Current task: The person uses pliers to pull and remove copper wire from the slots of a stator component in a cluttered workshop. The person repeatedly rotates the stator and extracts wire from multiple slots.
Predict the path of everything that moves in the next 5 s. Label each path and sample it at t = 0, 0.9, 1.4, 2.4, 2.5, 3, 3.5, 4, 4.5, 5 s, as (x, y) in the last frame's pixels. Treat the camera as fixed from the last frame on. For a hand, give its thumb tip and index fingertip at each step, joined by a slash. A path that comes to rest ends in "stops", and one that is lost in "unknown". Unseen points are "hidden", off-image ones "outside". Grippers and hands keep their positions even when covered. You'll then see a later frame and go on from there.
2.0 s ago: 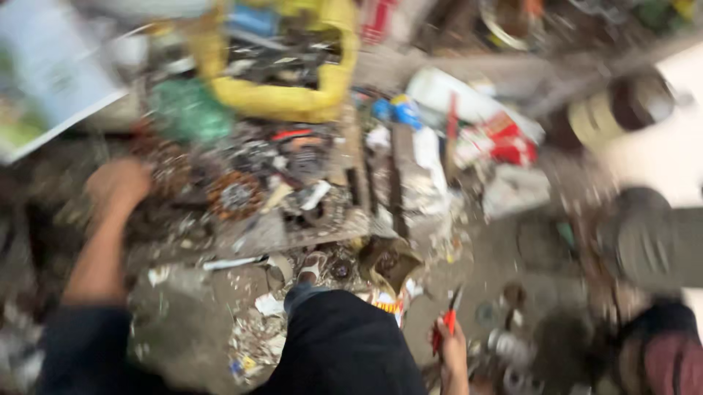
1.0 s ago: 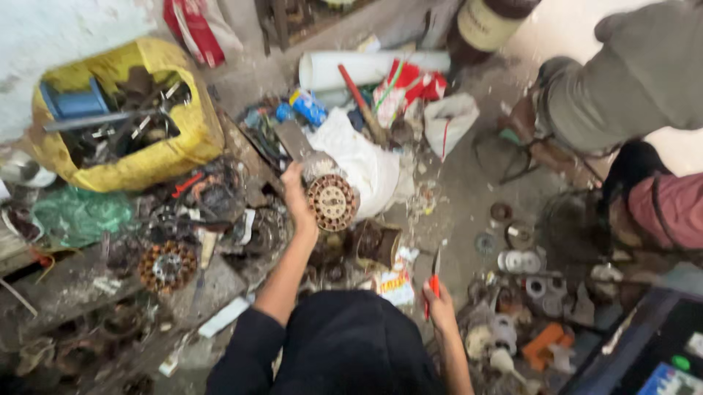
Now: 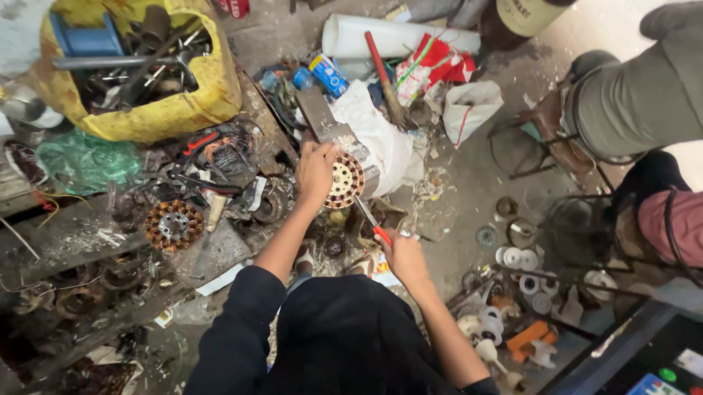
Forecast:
red-handled pliers: (377, 226) (362, 234) (343, 234) (411, 334) (412, 327) (366, 225) (363, 232) (353, 239) (414, 302) (366, 235)
round slotted stator with pale face: (338, 181) (340, 185) (332, 182) (321, 182) (322, 179) (330, 178) (338, 185) (325, 181) (317, 183) (329, 182)
left hand: (336, 148)/(333, 147) (335, 154)/(337, 153) (324, 151)/(327, 151) (307, 146)/(302, 150) (319, 146)/(301, 151) (329, 149)/(319, 145) (335, 155)/(331, 154) (322, 149)/(315, 149) (303, 151)/(300, 153) (333, 152)/(320, 151)
right hand: (377, 237)/(381, 232) (368, 243)/(375, 243) (337, 237)/(335, 242) (411, 313)/(402, 319) (411, 308)/(403, 312) (366, 236)/(369, 228) (365, 230)/(359, 237) (352, 241)/(354, 233) (406, 284)/(410, 282) (363, 244)/(367, 242)

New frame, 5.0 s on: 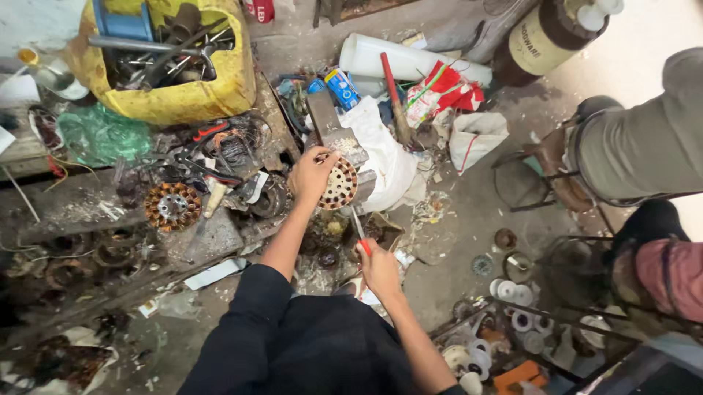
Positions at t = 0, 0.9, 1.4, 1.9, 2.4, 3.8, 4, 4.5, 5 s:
red-handled pliers: (362, 239) (345, 225) (391, 320) (365, 248) (354, 230) (365, 247) (360, 231) (363, 219) (348, 226)
left hand: (340, 153)/(328, 151) (334, 153)/(327, 152) (314, 149)/(309, 155) (344, 158)/(320, 158) (348, 157)/(339, 152) (332, 153)/(316, 156) (336, 151)/(322, 154) (335, 150)/(327, 149) (332, 144)/(323, 145)
right hand: (359, 247)/(363, 246) (341, 227)/(345, 220) (382, 315)/(382, 316) (362, 255)/(364, 252) (351, 234)/(351, 239) (360, 255)/(363, 252) (357, 240)/(364, 236) (365, 227)/(371, 224) (340, 222)/(334, 221)

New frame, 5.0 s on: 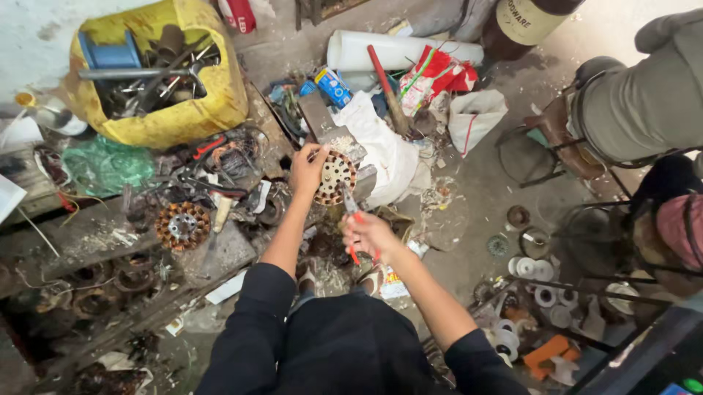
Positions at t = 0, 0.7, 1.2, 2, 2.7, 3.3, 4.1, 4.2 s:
red-handled pliers: (357, 222) (416, 307) (369, 240) (353, 223) (416, 311) (394, 225) (381, 195) (382, 194)
left hand: (330, 142)/(322, 144) (310, 149)/(311, 158) (330, 150)/(325, 151) (328, 148)/(326, 154) (304, 150)/(304, 157) (307, 147)/(310, 153) (327, 139)/(320, 145) (329, 139)/(322, 144)
right hand: (348, 219)/(343, 218) (408, 300)/(410, 294) (366, 247)/(372, 244) (347, 225)/(352, 229) (410, 297)/(407, 299) (395, 225)/(395, 220) (391, 207)/(397, 208) (391, 213)/(398, 212)

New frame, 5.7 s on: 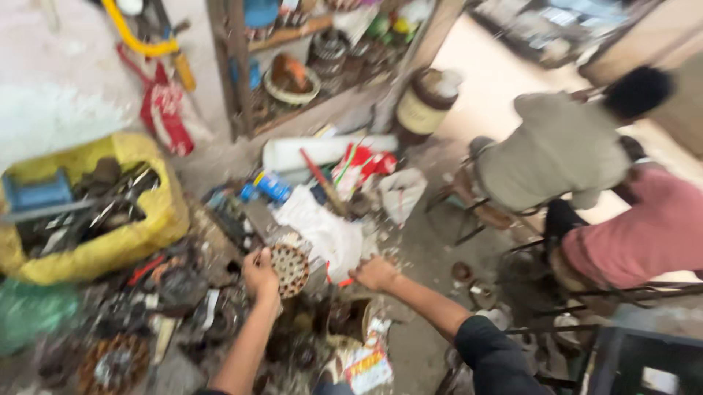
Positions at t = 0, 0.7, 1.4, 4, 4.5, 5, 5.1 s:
red-handled pliers: (343, 278) (334, 272) (285, 314) hidden hidden (385, 295) (364, 292)
round slotted stator with pale face: (285, 270) (295, 261) (239, 284) (266, 256) (261, 252) (274, 265) (275, 264)
left hand: (267, 246)/(259, 249) (278, 241)/(271, 244) (226, 254)/(221, 258) (246, 228)/(236, 235) (242, 225)/(236, 236) (257, 240)/(247, 245) (257, 239)/(247, 245)
right hand: (357, 280)/(355, 275) (320, 296)/(324, 296) (286, 281)/(283, 283) unknown

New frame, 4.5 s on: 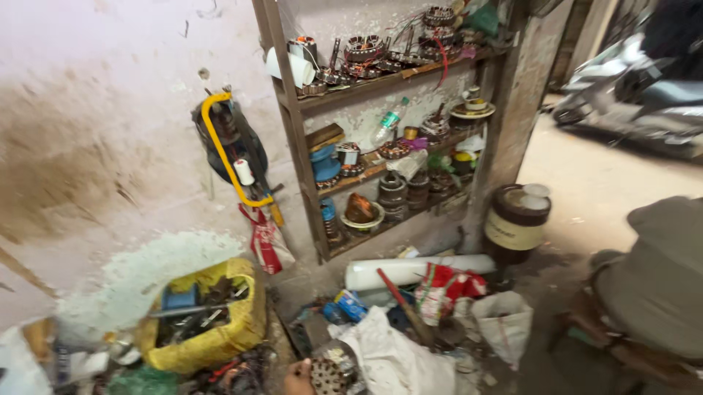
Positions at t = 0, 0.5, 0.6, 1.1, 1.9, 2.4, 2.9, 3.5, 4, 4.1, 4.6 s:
red-handled pliers: hidden outside outside outside outside outside (495, 368) outside outside outside outside
round slotted stator with pale face: (325, 377) (329, 392) (330, 391) (333, 393) (336, 390) outside outside outside stops
left hand: (310, 345)/(306, 357) (314, 360)/(309, 366) (315, 360)/(308, 366) (317, 360)/(311, 363) (315, 362)/(311, 369) (306, 373)/(302, 380) (306, 374)/(306, 380) (336, 374)/(324, 378) (342, 373)/(342, 370) stops
right hand: (425, 383)/(435, 386) outside outside outside outside outside (503, 377)/(502, 374) outside outside outside outside

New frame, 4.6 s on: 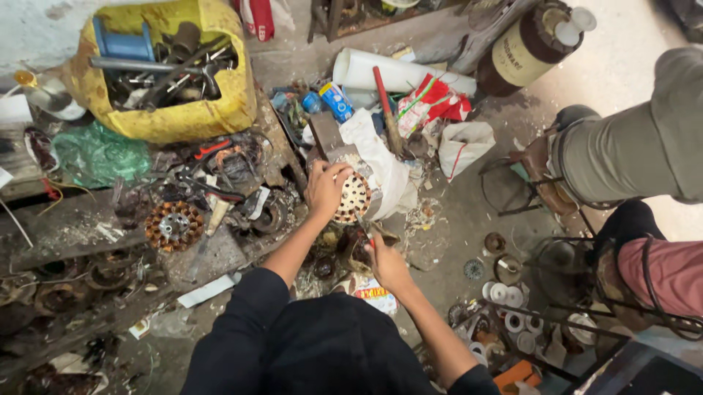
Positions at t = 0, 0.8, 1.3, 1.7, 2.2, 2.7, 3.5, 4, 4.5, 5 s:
red-handled pliers: (368, 241) (361, 242) (363, 277) (402, 331) (411, 276) (366, 245) (347, 239) (392, 303) (409, 360) (401, 300)
round slotted stator with pale face: (346, 196) (344, 196) (334, 199) (324, 200) (333, 195) (342, 196) (339, 194) (329, 196) (328, 191) (333, 187)
left hand: (349, 172)/(347, 168) (347, 173)/(344, 170) (334, 175)/(332, 170) (325, 173)/(323, 169) (339, 170)/(325, 167) (348, 173)/(341, 170) (345, 169)/(341, 166) (337, 166)/(332, 162) (335, 162)/(329, 158) (333, 159)/(326, 155)
right hand: (369, 247)/(375, 229) (355, 239)/(357, 244) (359, 279)/(362, 267) (393, 317)/(388, 320) (405, 269)/(405, 267) (365, 253)/(373, 250) (339, 236)/(338, 237) (388, 306)/(387, 279) (401, 342)/(397, 340) (398, 290)/(394, 289)

